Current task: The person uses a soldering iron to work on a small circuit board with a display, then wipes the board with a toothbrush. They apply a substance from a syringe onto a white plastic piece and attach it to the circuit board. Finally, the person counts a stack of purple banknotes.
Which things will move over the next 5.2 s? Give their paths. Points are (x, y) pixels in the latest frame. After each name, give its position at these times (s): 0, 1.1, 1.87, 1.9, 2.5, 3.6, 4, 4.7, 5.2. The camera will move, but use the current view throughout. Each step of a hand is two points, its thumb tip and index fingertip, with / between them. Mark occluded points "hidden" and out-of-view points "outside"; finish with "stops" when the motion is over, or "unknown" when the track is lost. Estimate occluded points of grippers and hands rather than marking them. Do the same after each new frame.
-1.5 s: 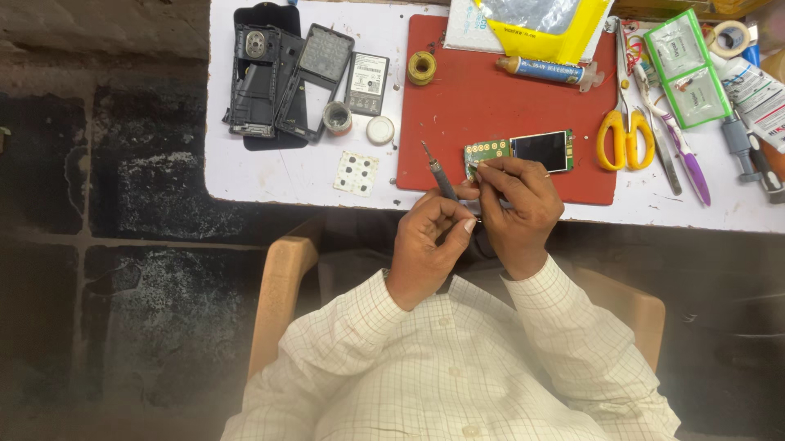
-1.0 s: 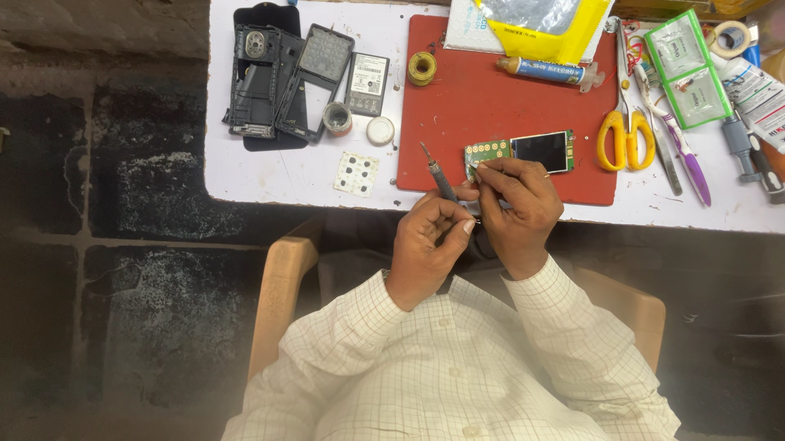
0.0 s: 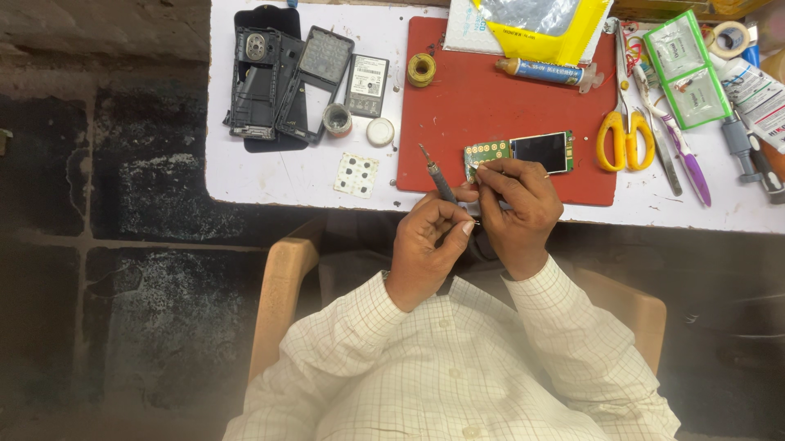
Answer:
gray soldering iron: (445, 189) (443, 187) (457, 172) (457, 172) (562, 216) (590, 224) (576, 222) (561, 217) (545, 213)
tiny component with wire leads: (476, 222) (472, 219) (489, 196) (488, 196) (486, 224) (454, 169) stops
left hand: (470, 225)/(470, 220) (467, 224)/(467, 218) (478, 200)/(479, 193) (478, 197)/(479, 191) (475, 221)/(472, 219) (445, 162)/(441, 165) stops
right hand: (485, 175)/(482, 167) (557, 169)/(557, 166) (438, 292)/(435, 273) (439, 274)/(437, 261) (604, 268)/(577, 213) (605, 241)/(590, 222) (553, 219)/(571, 205) (532, 204)/(546, 198) (520, 200)/(532, 193)

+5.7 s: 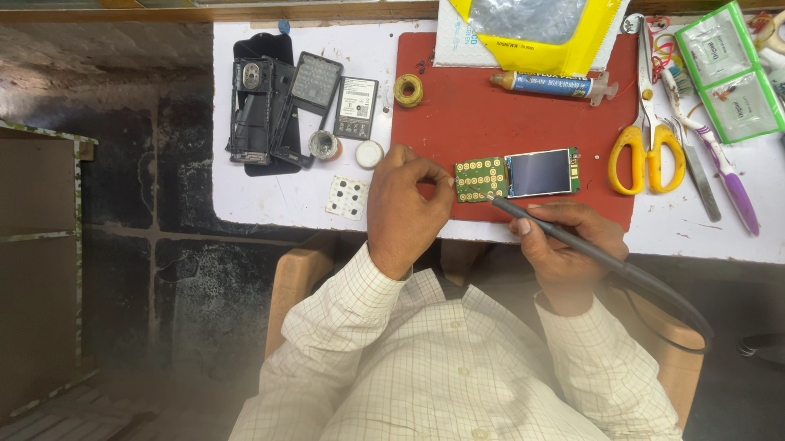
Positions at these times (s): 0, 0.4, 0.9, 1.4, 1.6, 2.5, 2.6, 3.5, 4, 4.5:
gray soldering iron: (553, 232) (548, 228) (544, 225) (543, 224) (543, 224) (553, 226) (553, 226) (535, 198) (533, 196) (538, 186)
tiny component with wire leads: (456, 180) (457, 181) (457, 180) (457, 180) (457, 181) (456, 185) (456, 185) (459, 187) (460, 174) (452, 165)
right hand: (524, 216)/(537, 209) (513, 213)/(527, 207) (511, 210)/(523, 202) (510, 209)/(523, 203) (510, 210)/(521, 202) (523, 207)/(534, 201) (524, 208)/(534, 200) (487, 201)/(508, 179) (486, 192)/(507, 173) (487, 187)/(514, 164)

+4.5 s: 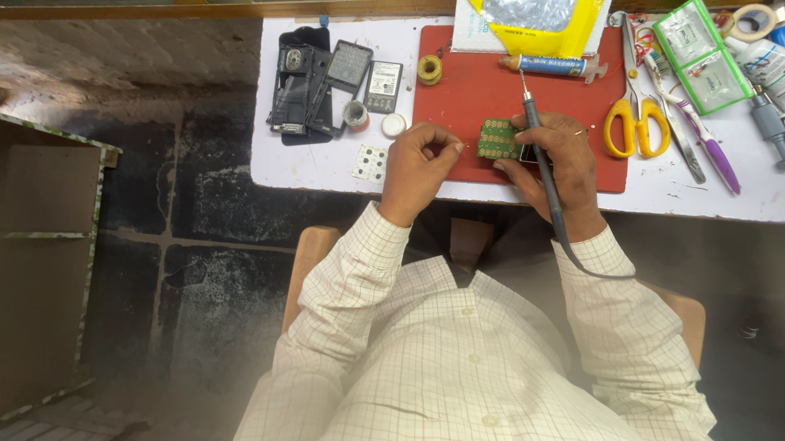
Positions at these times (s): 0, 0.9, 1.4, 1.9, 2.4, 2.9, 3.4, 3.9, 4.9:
gray soldering iron: (542, 159) (532, 164) (529, 164) (529, 163) (546, 159) (546, 159) (547, 160) (539, 160) (529, 174)
tiny component with wire leads: (464, 146) (472, 141) (470, 138) (471, 139) (466, 135) (466, 134) (467, 133) (467, 132) (480, 158)
left hand: (458, 147)/(456, 147) (466, 140)/(468, 142) (465, 137)/(467, 141) (466, 137)/(466, 140) (455, 134)/(454, 128) (465, 139)/(462, 134) (466, 138)/(467, 135) (462, 132)/(460, 137) (472, 162)/(473, 157)

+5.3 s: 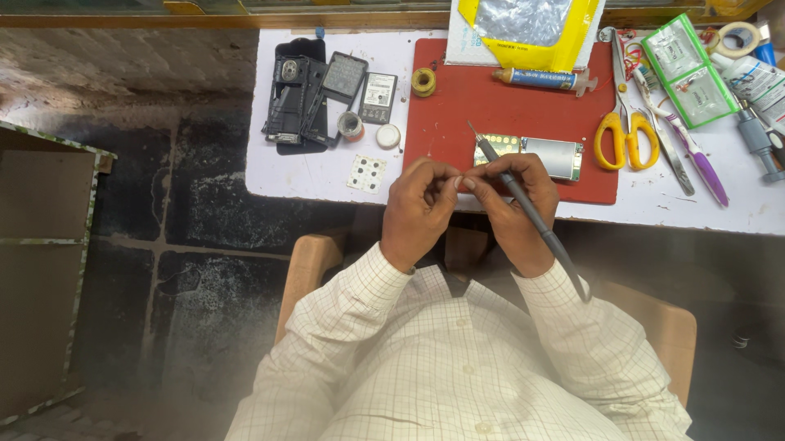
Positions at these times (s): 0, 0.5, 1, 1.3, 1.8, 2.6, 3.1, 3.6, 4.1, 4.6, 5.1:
gray soldering iron: (515, 190) (556, 179) (552, 182) (550, 183) (548, 183) (528, 183) (513, 190) (511, 192) (509, 193) (550, 179) (556, 181)
tiny component with wire leads: (462, 178) hidden hidden hidden hidden (455, 158) (466, 177) (467, 184) (469, 186) (434, 144) hidden
left hand: (455, 179)/(453, 178) (418, 120)/(407, 123) (422, 122)/(405, 106) (424, 121)/(405, 98) (423, 119)/(405, 97) (446, 153)/(436, 162) (456, 169)/(448, 177) (459, 176)/(452, 184) (465, 178)/(449, 188) (429, 140)/(416, 147) (423, 125)/(407, 123)
right hand: (474, 179)/(493, 169) (516, 162)/(539, 154) (515, 167)/(536, 159) (514, 166)/(533, 159) (515, 167)/(532, 161) (494, 170)/(511, 161) (474, 178)/(490, 173) (471, 184)/(486, 176) (477, 181)/(489, 171) (520, 171)/(538, 155) (526, 176)/(545, 158)

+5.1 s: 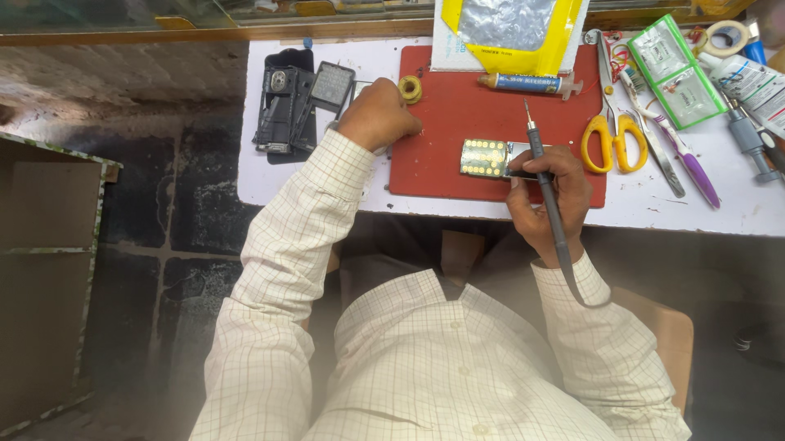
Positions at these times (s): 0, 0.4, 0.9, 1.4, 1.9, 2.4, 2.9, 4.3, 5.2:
gray soldering iron: (546, 185) (542, 186) (541, 187) (533, 180) (537, 182) (537, 182) (536, 180) (552, 194) (592, 194)
tiny component with wire leads: hidden hidden hidden (434, 154) (459, 157) stops
left hand: (415, 130)/(398, 129) (415, 128)/(393, 103) (414, 127)/(393, 106) (427, 148)/(419, 153) (452, 155)/(452, 160) (453, 151)/(453, 155) (452, 149)/(451, 153) (456, 154)/(449, 155) (458, 154)/(450, 155)
right hand: (516, 180)/(533, 162) (514, 180)/(530, 164) (513, 180)/(527, 165) (501, 180)/(518, 150) (496, 181)/(517, 155) (497, 180)/(517, 155) (497, 179)/(517, 154) (525, 186)/(525, 162) (573, 179)/(564, 165)

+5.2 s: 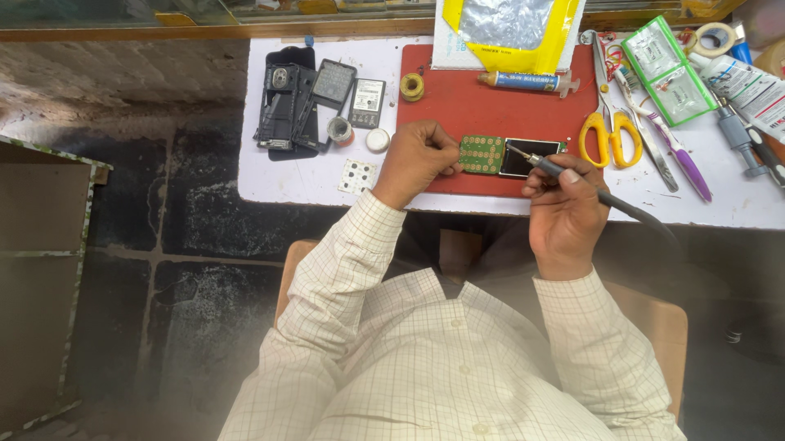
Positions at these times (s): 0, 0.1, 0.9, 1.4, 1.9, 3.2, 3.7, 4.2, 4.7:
gray soldering iron: (589, 190) (590, 187) (545, 207) (537, 205) (533, 203) stops
right hand: (570, 175)/(561, 162) (577, 171)/(567, 158) (505, 183)/(512, 173) (496, 181)/(503, 170) (493, 178)/(499, 168) stops

